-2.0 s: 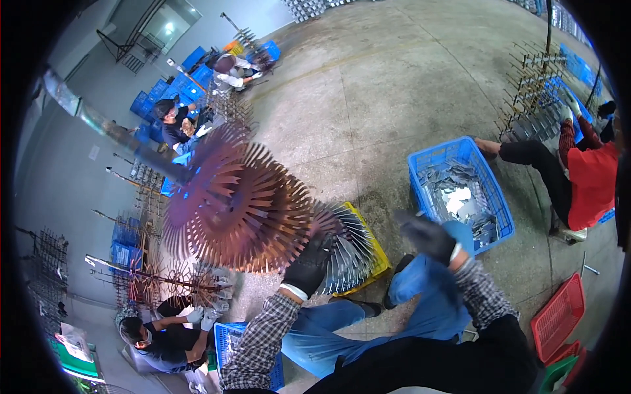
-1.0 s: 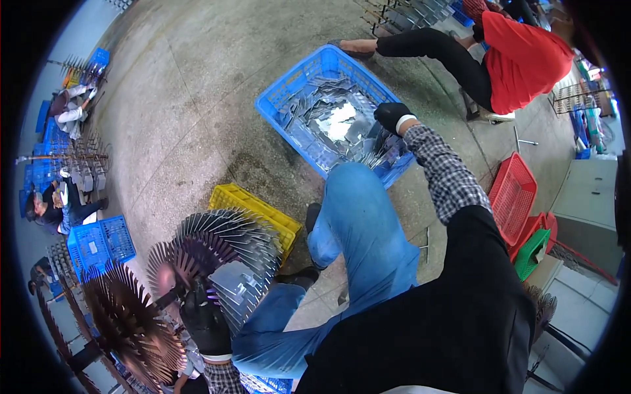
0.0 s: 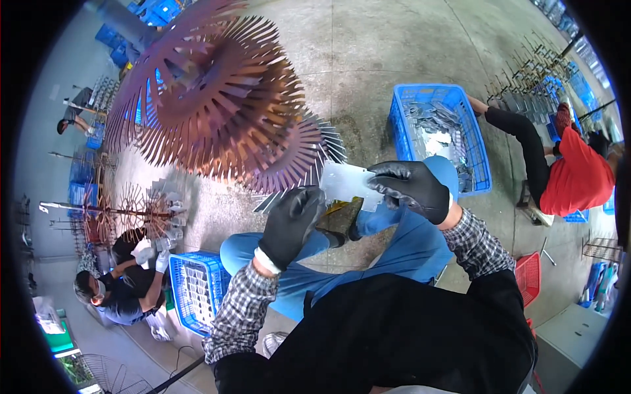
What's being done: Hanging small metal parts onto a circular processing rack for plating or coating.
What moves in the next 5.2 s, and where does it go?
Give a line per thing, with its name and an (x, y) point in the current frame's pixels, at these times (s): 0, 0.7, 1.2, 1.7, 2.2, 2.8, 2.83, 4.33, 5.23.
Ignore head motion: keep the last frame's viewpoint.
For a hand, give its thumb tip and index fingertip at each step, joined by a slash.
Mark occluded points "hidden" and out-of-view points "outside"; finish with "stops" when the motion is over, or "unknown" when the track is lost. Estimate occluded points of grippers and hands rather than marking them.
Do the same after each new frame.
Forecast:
copper-colored circular tiered rack: (225, 108) (225, 108) (225, 108) (230, 127) (229, 128) (227, 124) (228, 122) (246, 118) (228, 115)
flat silver metal plate: (350, 184) (370, 229) (357, 207) (346, 149) (338, 154) (335, 152) (335, 153) (335, 149) hidden
left hand: (318, 205)/(318, 190) (342, 219)/(348, 211) (347, 222)/(349, 206) (291, 186)/(291, 162) (288, 190)/(292, 167) (289, 189)/(292, 164) (289, 188)/(292, 164) (319, 156)/(324, 136) (292, 176)/(297, 170)
right hand: (379, 184)/(370, 177) (377, 233)/(358, 236) (374, 218)/(369, 207) (353, 158)/(351, 148) (343, 164)/(342, 155) (340, 163)/(338, 154) (340, 163)/(337, 154) (342, 160)/(334, 143) (468, 150)/(469, 145)

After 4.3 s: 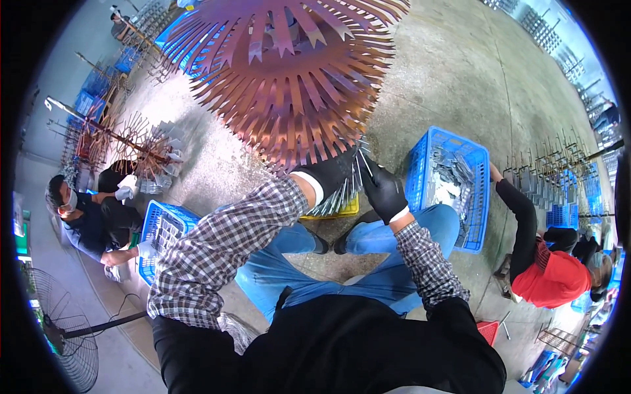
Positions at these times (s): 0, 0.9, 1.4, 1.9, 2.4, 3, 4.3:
copper-colored circular tiered rack: (294, 98) (282, 89) (243, 112) (262, 110) (291, 102) (291, 85) (280, 101)
flat silver metal plate: hidden hidden hidden hidden (473, 194) (366, 214) (360, 163)
left hand: (347, 164)/(358, 147) (317, 174)/(324, 170) (278, 177)/(268, 160) (287, 177)/(283, 162) (303, 186)/(311, 170) (363, 240)/(366, 227) (313, 187)/(324, 164)
right hand: (367, 176)/(365, 158) (473, 208)/(475, 204) (435, 225)/(444, 216) (451, 221)/(452, 224) (486, 208)/(482, 207) (390, 226)/(398, 200) (365, 178)/(364, 166)

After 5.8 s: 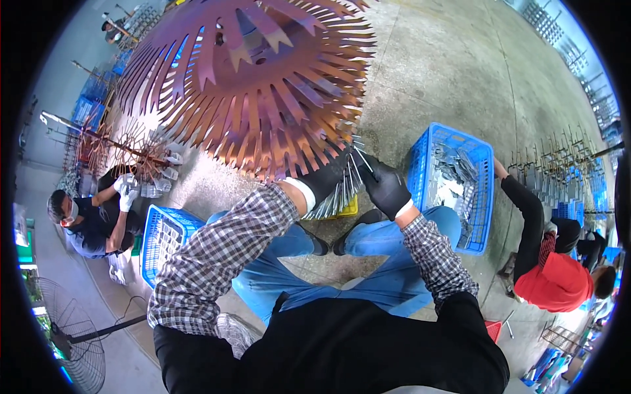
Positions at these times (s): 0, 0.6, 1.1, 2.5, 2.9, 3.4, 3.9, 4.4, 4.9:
copper-colored circular tiered rack: (271, 98) (270, 104) (243, 95) (233, 119) (267, 105) (248, 98) (257, 98) (272, 96) (293, 98)
flat silver metal plate: hidden hidden hidden hidden hidden (450, 214) (465, 218) (459, 213) (472, 202)
left hand: (343, 159)/(347, 149) (285, 173)/(286, 151) (278, 111)/(268, 101) (232, 144)/(226, 127) (280, 111)/(280, 98) (248, 126)/(245, 113) (226, 156)/(229, 143) (223, 181)/(233, 165) (291, 230)/(312, 212)
right hand: (364, 174)/(358, 154) (397, 172)/(395, 155) (415, 166)/(416, 157) (446, 211)/(447, 200) (437, 217)/(436, 212) (457, 222)/(460, 222) (475, 221)/(471, 224) (467, 225)/(470, 222) (484, 220)/(490, 208)

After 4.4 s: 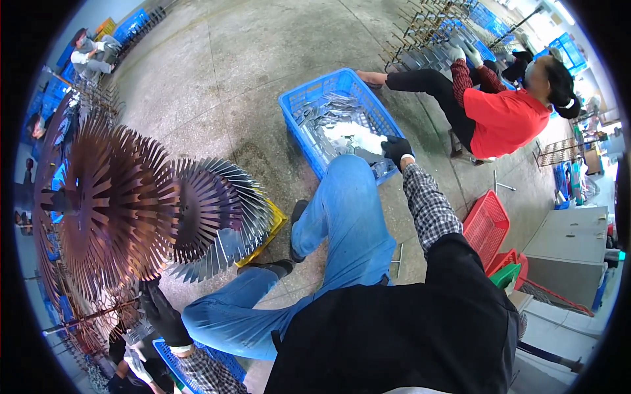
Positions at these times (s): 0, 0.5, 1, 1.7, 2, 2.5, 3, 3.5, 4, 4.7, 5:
copper-colored circular tiered rack: (133, 209) (131, 210) (131, 210) (131, 210) (131, 210) (131, 210) (131, 210) (131, 210) (131, 210) (151, 199) (153, 196)
flat silver metal plate: (371, 143) (365, 129) (313, 220) (305, 199) (293, 219) (310, 248) (255, 211) (252, 216) (249, 219) stops
flat silver metal plate: (368, 156) (367, 152) (308, 236) (311, 240) (312, 248) (309, 277) (218, 293) (221, 279) (224, 270) (248, 245) (249, 244)
left hand: (160, 293)/(156, 277) (210, 296)/(212, 272) (292, 229)/(319, 217) (299, 242)/(303, 224) (301, 252)/(304, 235) (299, 271)/(302, 261) (212, 278)/(210, 247) (212, 266)/(214, 236) (215, 252)/(218, 223) (241, 235)/(242, 225) (243, 222)/(244, 219)
right hand: (386, 146)/(387, 141) (388, 134)/(385, 120) (330, 194)/(304, 179) (334, 185)/(323, 168) (329, 212)/(319, 191) (329, 254)/(327, 247) (262, 221)/(268, 220) (256, 228)/(262, 224) (251, 232)/(252, 220) (253, 234)/(246, 219) (256, 233)/(248, 216)

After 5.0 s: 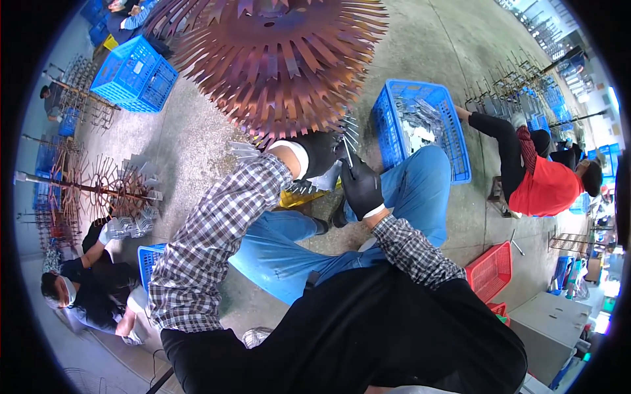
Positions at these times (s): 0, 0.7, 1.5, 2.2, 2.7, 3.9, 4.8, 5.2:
copper-colored circular tiered rack: (284, 79) (291, 68) (291, 68) (291, 68) (291, 68) (279, 80) (299, 76) (304, 72)
flat silver metal plate: (325, 178) (317, 189) (375, 199) (360, 150) (349, 149) (352, 146) stops
left hand: (333, 155)/(331, 154) (321, 169)/(331, 155) (368, 211)/(378, 180) (316, 182)/(327, 170) (304, 189)/(315, 177) (327, 152)/(328, 134) (339, 143)/(340, 127) (343, 135)/(342, 122)
right hand: (347, 168)/(347, 149) (348, 176)/(348, 149) (390, 207)/(389, 162) (363, 158)/(361, 149) (351, 158)/(349, 148) (351, 158)/(349, 141) stops

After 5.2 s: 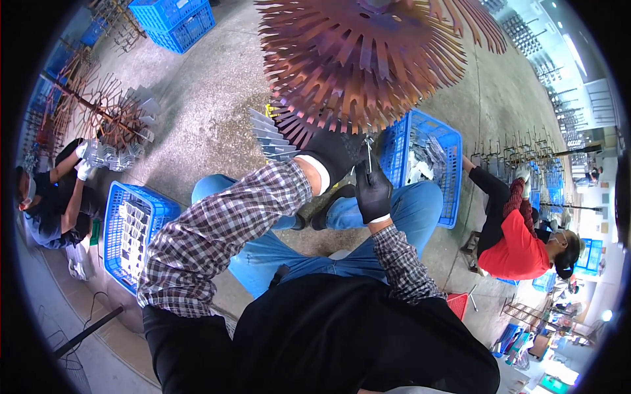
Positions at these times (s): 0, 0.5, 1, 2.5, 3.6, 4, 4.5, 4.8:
copper-colored circular tiered rack: (353, 71) (354, 71) (330, 61) (294, 49) (299, 49) (301, 47) (300, 44) (296, 45)
left hand: (362, 144)/(365, 131) (361, 147)/(364, 138) (346, 148)/(359, 127) (313, 150)/(320, 135) stops
right hand: (361, 168)/(366, 150) (362, 168)/(367, 150) (352, 170)/(362, 146) (338, 175)/(349, 149) (340, 172)/(350, 150) (346, 173)/(353, 149) (361, 177)/(367, 157) (374, 175)/(381, 161)

